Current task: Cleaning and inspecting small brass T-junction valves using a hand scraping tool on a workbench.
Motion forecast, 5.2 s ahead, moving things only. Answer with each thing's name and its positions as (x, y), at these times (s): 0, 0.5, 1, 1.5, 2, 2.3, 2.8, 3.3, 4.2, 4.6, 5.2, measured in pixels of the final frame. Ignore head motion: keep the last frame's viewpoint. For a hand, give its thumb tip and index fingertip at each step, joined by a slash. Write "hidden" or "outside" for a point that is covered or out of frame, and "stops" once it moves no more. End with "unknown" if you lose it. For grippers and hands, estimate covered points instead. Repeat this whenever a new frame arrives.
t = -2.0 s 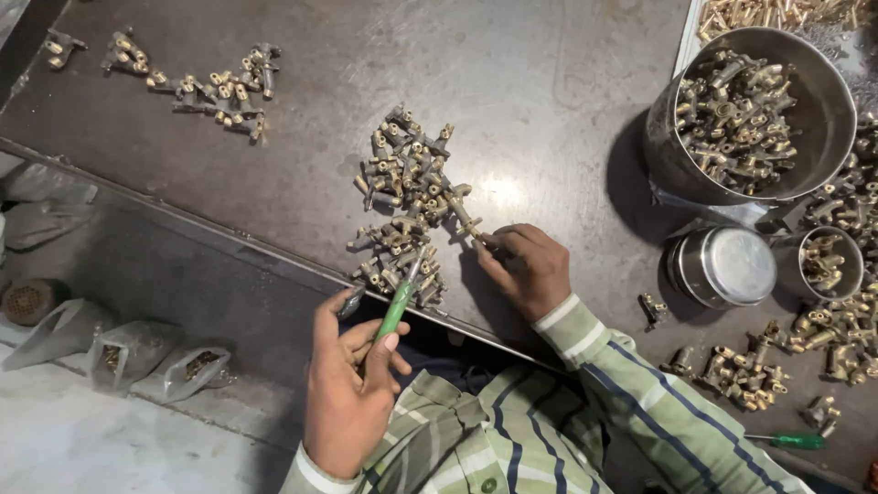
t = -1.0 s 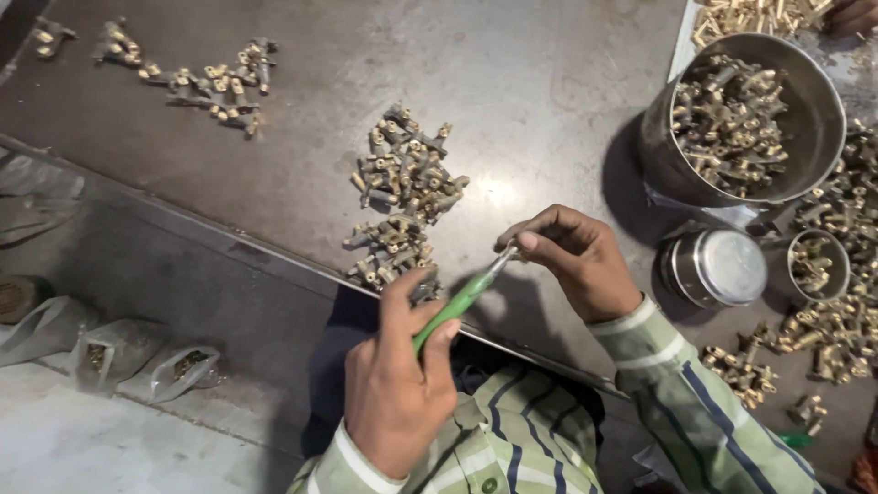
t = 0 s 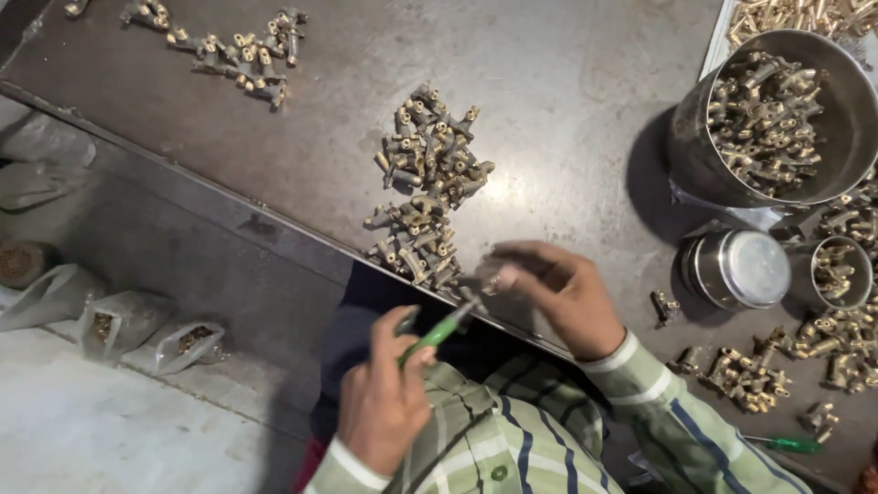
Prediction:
green-handled scraping tool: (436, 336) (529, 304) (628, 373) (645, 384) (640, 377) (556, 287) (519, 286) (502, 292) (500, 310) (500, 298) (521, 318)
brass T-junction valve: (483, 288) hidden hidden hidden hidden hidden (602, 242) (575, 258) (605, 271) (581, 258) (584, 259)
left hand: (422, 352)/(404, 309) (525, 323)/(485, 260) (514, 334)/(538, 251) (475, 313)/(566, 249) (468, 302)/(564, 242) (541, 330)/(491, 246) (484, 307)/(485, 278) (469, 307)/(461, 264) (468, 317)/(455, 276) (463, 314)/(473, 272) (493, 326)/(488, 295)
right hand: (506, 276)/(495, 253) (549, 294)/(521, 277) (597, 316)/(568, 284) (618, 314)/(573, 290) (617, 302)/(569, 283) (578, 244)/(551, 238) (648, 223)/(620, 215) (607, 245)/(576, 239) (621, 286)/(609, 265) (602, 254)/(582, 238) (609, 256)/(592, 242)

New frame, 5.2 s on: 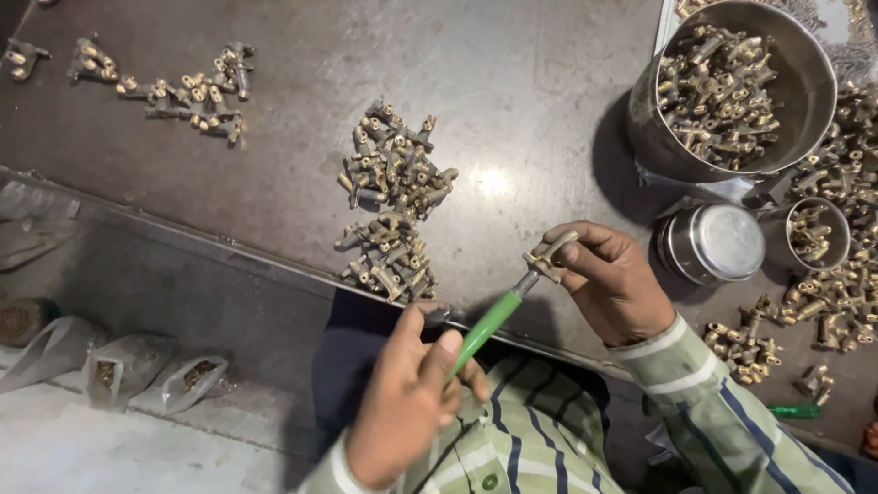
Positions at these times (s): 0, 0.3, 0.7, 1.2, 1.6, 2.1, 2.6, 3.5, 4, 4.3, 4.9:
green-handled scraping tool: (487, 325) (488, 318) (475, 321) (464, 306) (449, 318) (539, 280) (366, 316) (340, 324) (416, 326) (452, 319) (418, 368)
brass T-junction valve: (547, 257) (549, 255) (582, 226) (537, 266) (532, 268) hidden hidden hidden hidden hidden hidden
brass T-junction valve: hidden hidden hidden hidden hidden hidden hidden (432, 296) (506, 266) (518, 272) (451, 318)
left hand: (458, 337)/(453, 305) (464, 333)/(454, 299) (463, 333)/(444, 288) (423, 329)/(430, 302) (434, 329)/(418, 278) (515, 304)/(515, 252) (358, 335)/(330, 298) (332, 346)/(295, 311) (405, 336)/(374, 293) (440, 342)/(427, 296) (413, 381)/(386, 335)
right hand: (570, 251)/(553, 239) (570, 246)/(556, 239) (616, 211)/(597, 204) (561, 255)/(543, 259) (593, 242)/(564, 220) (585, 266)/(569, 263) (449, 181)/(448, 174) (438, 283)/(440, 267) (521, 272)/(515, 251) (529, 286)/(519, 259) (469, 325)/(453, 308)

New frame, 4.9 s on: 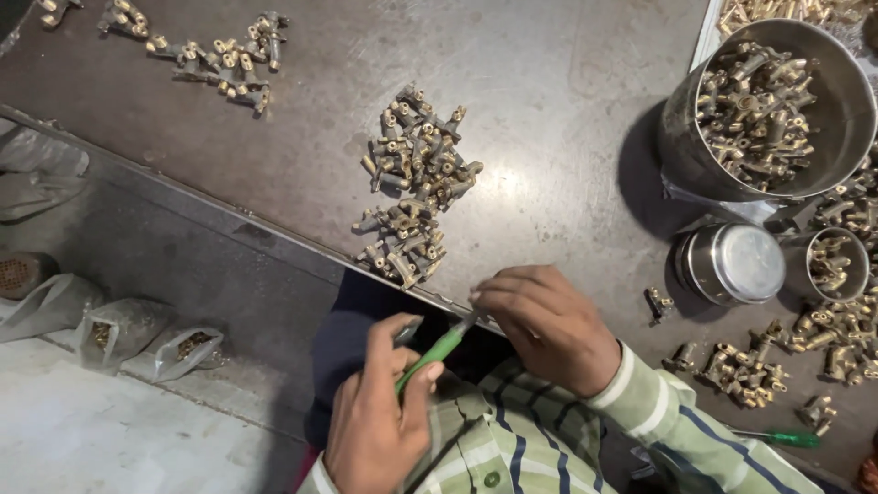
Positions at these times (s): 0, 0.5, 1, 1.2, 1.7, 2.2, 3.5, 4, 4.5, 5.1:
green-handled scraping tool: (436, 354) (465, 327) (530, 317) (604, 357) (637, 399) (625, 379) (493, 298) (496, 308) (516, 310) (510, 314)
brass T-junction valve: (476, 307) (516, 272) hidden hidden hidden hidden (569, 261) (570, 262) (580, 259) (618, 268)
left hand: (430, 367)/(406, 318) (448, 337)/(428, 297) (527, 341)/(481, 262) (513, 351)/(487, 254) (458, 321)/(544, 259) (508, 336)/(552, 262) (451, 314)/(456, 276) (454, 312)/(450, 271) (486, 324)/(481, 284) (489, 323)/(471, 276)
right hand: (493, 316)/(481, 297) (519, 269)/(504, 254) (547, 293)/(518, 272) (587, 303)/(568, 270) (593, 330)/(557, 301) (601, 309)/(559, 281) (595, 261)/(579, 236) (593, 259)/(579, 245) (606, 251)/(591, 240) (663, 267)/(618, 257)

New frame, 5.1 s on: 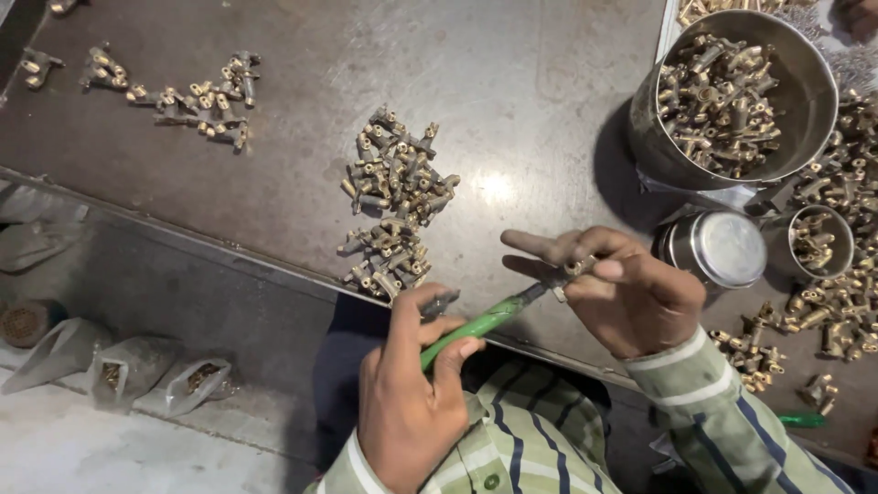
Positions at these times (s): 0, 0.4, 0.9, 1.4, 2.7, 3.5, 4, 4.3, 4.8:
green-handled scraping tool: (480, 325) (466, 329) (466, 324) (452, 329) (377, 323) (461, 323) (392, 365) (447, 340) (508, 334)
brass T-junction valve: (573, 270) (547, 276) (544, 283) (540, 278) hidden hidden hidden hidden hidden
brass T-junction valve: (446, 185) (446, 185) (446, 185) (446, 185) (455, 216) (502, 281) (424, 321) (485, 284) hidden
left hand: (461, 335)/(439, 292) (446, 338)/(430, 293) (449, 333)/(438, 285) (441, 335)/(420, 292) (373, 336)/(343, 310) (436, 338)/(421, 294) (389, 382)/(370, 348) (433, 354)/(416, 316) (508, 350)/(460, 277)
right hand: (615, 266)/(573, 260) (566, 282)/(548, 263) (568, 286)/(556, 259) (559, 286)/(540, 271) (472, 217)/(471, 206) (520, 278)/(499, 266) (496, 269)/(476, 263) (486, 290)/(471, 271) (525, 303)/(496, 286)

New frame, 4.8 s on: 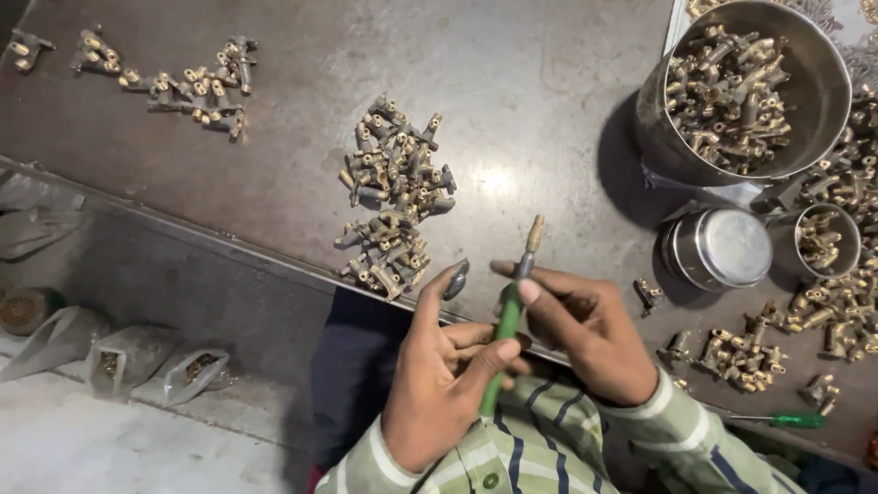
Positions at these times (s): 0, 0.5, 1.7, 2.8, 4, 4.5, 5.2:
green-handled scraping tool: (506, 327) (605, 373) (440, 296) (452, 314) (471, 317) (456, 306) (436, 305)
brass T-junction valve: hidden hidden (528, 269) (536, 267) (558, 245) (535, 264) (729, 140)
left hand: (506, 342)/(459, 268) (463, 330)/(488, 256) (421, 312)/(393, 272) (429, 332)/(413, 284) (460, 326)/(440, 283) (427, 326)/(420, 283) (430, 317)/(401, 273)
right hand: (524, 295)/(496, 277) (567, 309)/(533, 284) (556, 251)/(522, 232) (556, 266)/(541, 229) (592, 229)/(572, 218) (553, 266)/(536, 256) (730, 146)/(729, 141)

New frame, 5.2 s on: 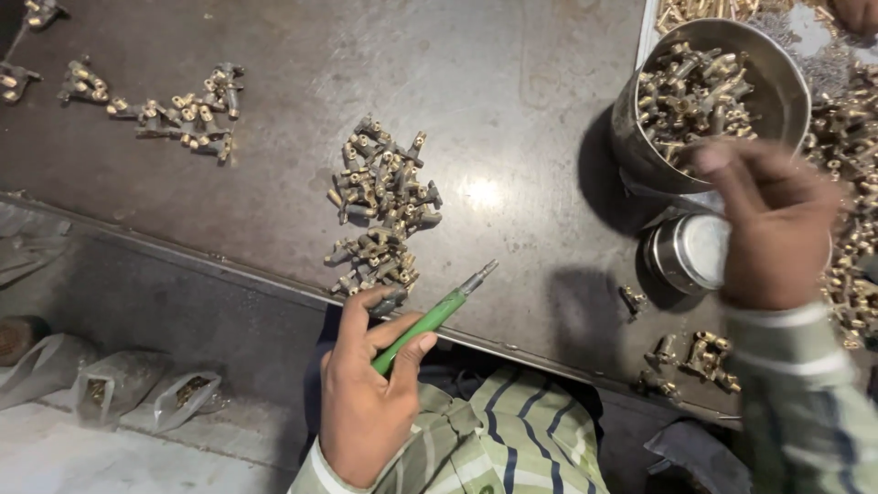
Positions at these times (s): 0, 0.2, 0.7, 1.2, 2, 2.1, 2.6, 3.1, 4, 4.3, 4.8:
green-handled scraping tool: (429, 321) (403, 328) (369, 331) (449, 305) (401, 361) (431, 345) (540, 341) (599, 404) (491, 304) (455, 327) (485, 310)
brass T-junction valve: (425, 220) (425, 220) (426, 236) (493, 260) (433, 311) (466, 286) hidden hidden (552, 292) (569, 253) (565, 256)
left hand: (424, 333)/(394, 291) (400, 338)/(370, 297) (366, 343)/(333, 310) (432, 350)/(444, 298) (391, 378)/(373, 347) (411, 370)/(386, 327) (486, 363)/(452, 286) (489, 359)/(488, 270) (481, 345)/(442, 291) (433, 346)/(409, 311) (445, 339)/(452, 317)
right hand: (701, 160)/(700, 155) (503, 248)/(497, 234) (451, 233)/(448, 228) (503, 286)/(503, 269) (455, 299)/(444, 278) (480, 276)/(467, 258) (545, 305)/(520, 288) (544, 344)/(517, 313) (513, 286)/(498, 268) (594, 237)/(568, 226) (594, 227)/(571, 230)

